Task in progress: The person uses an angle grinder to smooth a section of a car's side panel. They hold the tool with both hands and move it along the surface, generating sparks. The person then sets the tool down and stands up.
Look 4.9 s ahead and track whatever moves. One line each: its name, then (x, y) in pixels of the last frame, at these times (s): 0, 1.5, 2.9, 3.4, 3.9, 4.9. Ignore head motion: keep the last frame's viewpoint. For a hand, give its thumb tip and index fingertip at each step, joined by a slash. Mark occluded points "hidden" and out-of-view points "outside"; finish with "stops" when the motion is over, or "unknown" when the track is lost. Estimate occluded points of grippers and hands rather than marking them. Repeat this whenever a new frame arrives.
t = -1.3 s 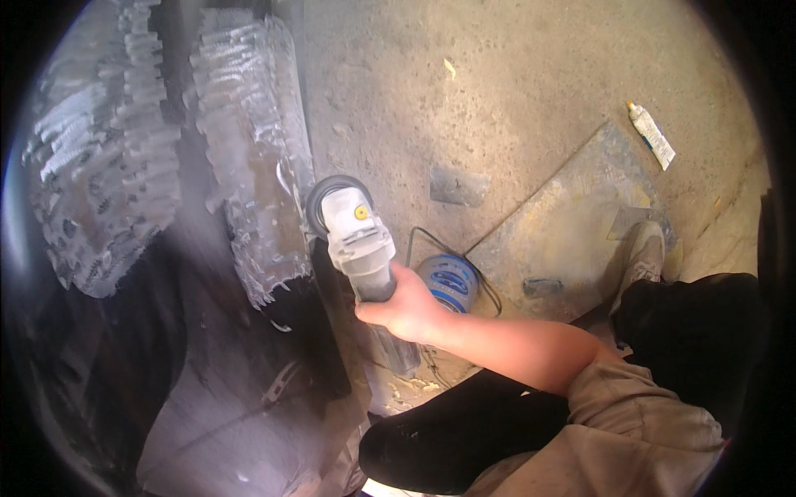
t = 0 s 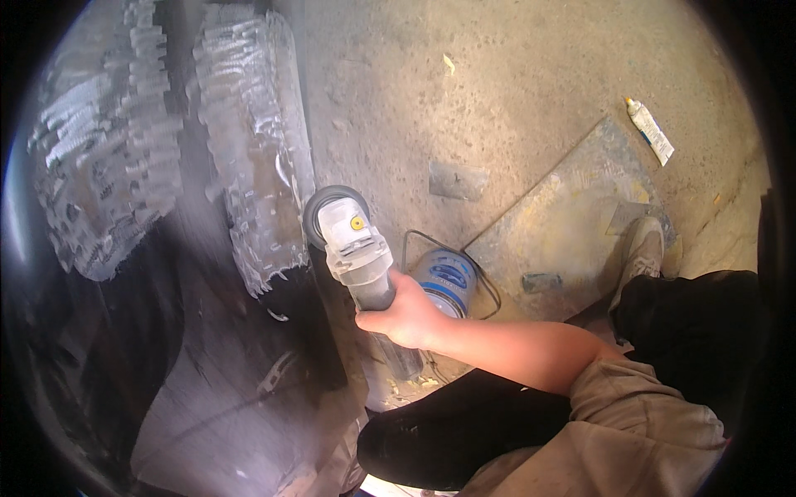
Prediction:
gray angle grinder: (367, 277) (363, 287) (447, 193) (392, 242) (361, 159) (380, 215)
right hand: (359, 314)/(360, 281) (357, 329)/(360, 289) (426, 204)/(428, 192) (385, 246)/(369, 245) (354, 154)/(333, 160) (381, 199)/(353, 212)

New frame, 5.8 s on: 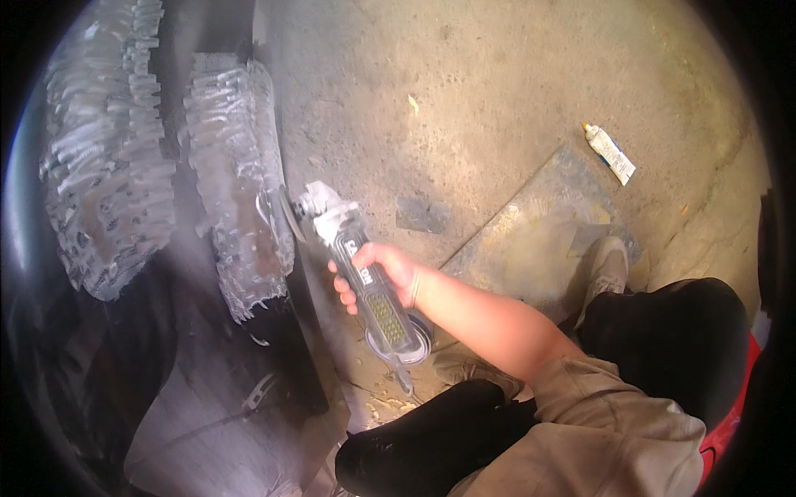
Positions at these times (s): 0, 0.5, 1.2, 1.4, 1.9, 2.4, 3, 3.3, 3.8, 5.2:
gray angle grinder: (358, 263) (330, 196) (343, 236) (336, 236) (335, 229) (331, 225) (313, 211) (317, 204) (312, 197) (314, 179)
right hand: (352, 254)/(329, 265) (311, 196)/(310, 203) (327, 249)/(333, 232) (320, 251)/(326, 232) (317, 243)/(325, 224) (315, 241)/(321, 223) (297, 228)/(303, 215) (297, 222)/(303, 209) (295, 207)/(303, 195) (296, 192)/(304, 178)

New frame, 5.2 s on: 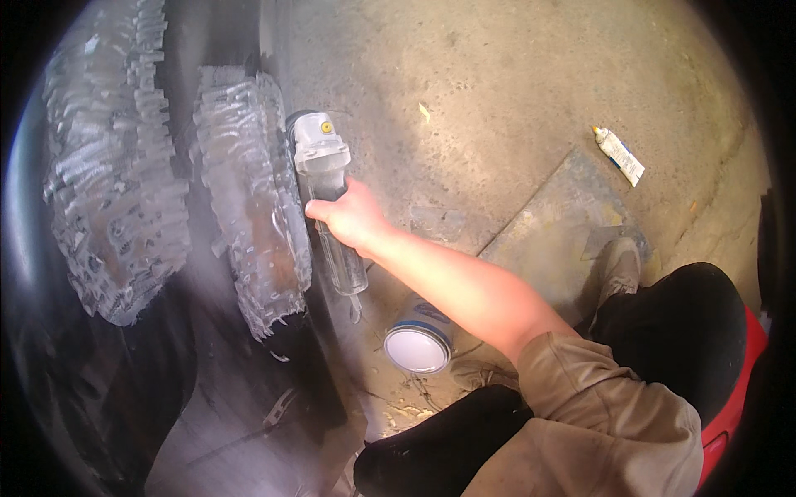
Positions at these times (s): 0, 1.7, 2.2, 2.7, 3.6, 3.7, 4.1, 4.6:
gray angle grinder: (328, 193) (318, 183) (347, 178) (327, 173) (331, 178) (324, 178) (324, 151) (315, 152)
right hand: (312, 207)/(318, 192) (302, 197)/(313, 179) (325, 189)/(334, 174) (308, 183)/(315, 166) (309, 189)/(316, 169) (307, 189)/(315, 170) (303, 166)/(311, 153) (298, 165)/(305, 146)

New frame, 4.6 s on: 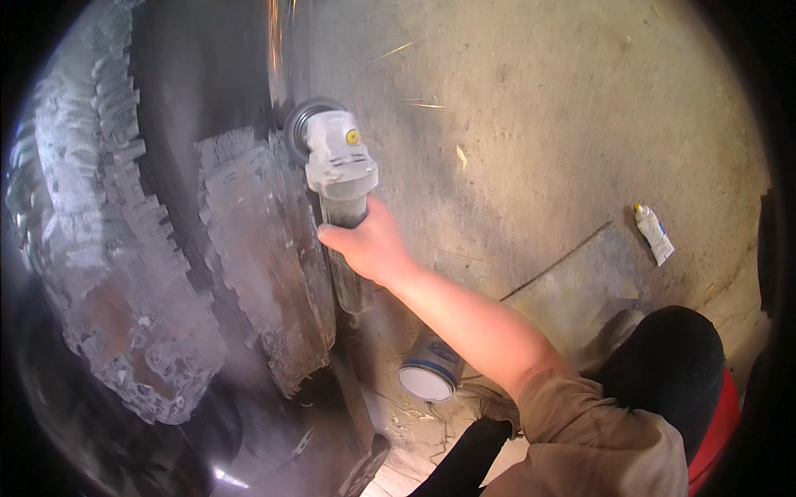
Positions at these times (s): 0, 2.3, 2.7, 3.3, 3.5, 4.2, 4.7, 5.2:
gray angle grinder: (343, 210) (386, 334) (370, 325) (376, 354) (378, 366) (382, 350) (383, 359) (389, 375)
right hand: (324, 229)/(332, 198) (376, 360)/(377, 329) (358, 357)/(359, 329) (370, 377)/(364, 368) (371, 387)/(365, 375) (377, 367)/(368, 356) (378, 379)/(369, 366) (382, 390)/(375, 382)

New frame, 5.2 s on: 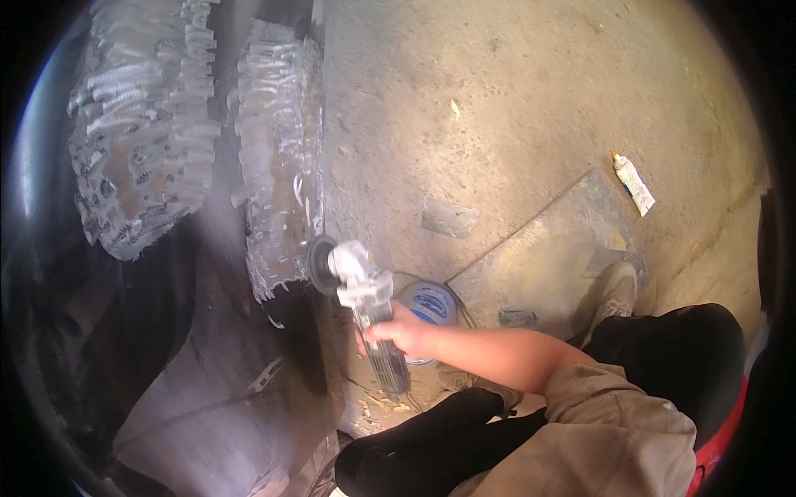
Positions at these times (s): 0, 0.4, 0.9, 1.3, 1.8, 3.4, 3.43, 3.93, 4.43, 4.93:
gray angle grinder: (372, 312) (370, 303) (367, 283) (368, 273) (368, 281) (366, 296) (367, 295) (363, 275) (359, 266) (358, 260)
right hand: (364, 329)/(355, 322) (362, 322)/(356, 319) (355, 304)/(353, 293) (352, 295)/(353, 280) (355, 302)/(360, 280) (355, 320)/(360, 294) (354, 318)/(359, 292) (350, 298)/(355, 274) (347, 290)/(352, 263) (344, 285)/(350, 261)

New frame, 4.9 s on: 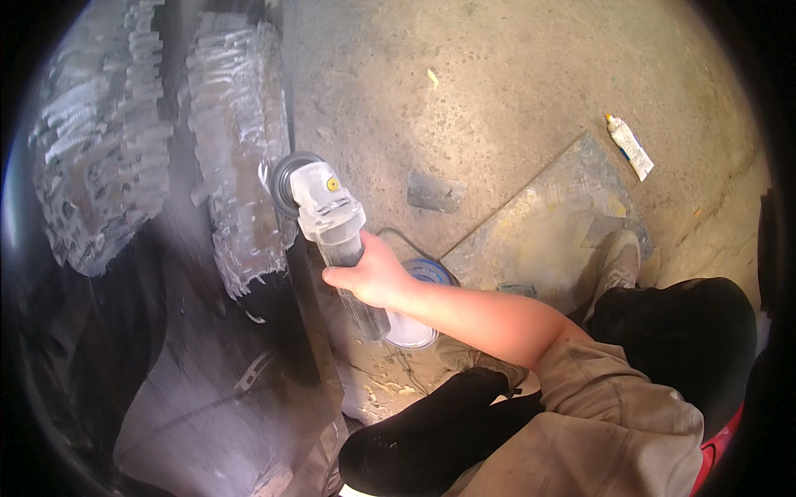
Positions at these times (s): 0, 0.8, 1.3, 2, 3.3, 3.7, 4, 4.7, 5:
gray angle grinder: (340, 245) (338, 217) (345, 213) (333, 209) (402, 229) (415, 235) (418, 237) (412, 241) (412, 258)
left hand: outside outside outside outside (426, 341)/(395, 304) (435, 332)/(412, 302) (433, 335)/(407, 300) (434, 319)/(384, 281) (422, 327)/(384, 294)
right hand: (326, 273)/(332, 246) (324, 244)/(328, 218) (325, 233)/(324, 221) (314, 230)/(314, 219) (398, 210)/(382, 205) (415, 217)/(398, 218) (417, 219)/(404, 219) (400, 253)/(397, 256) (391, 285)/(386, 282)

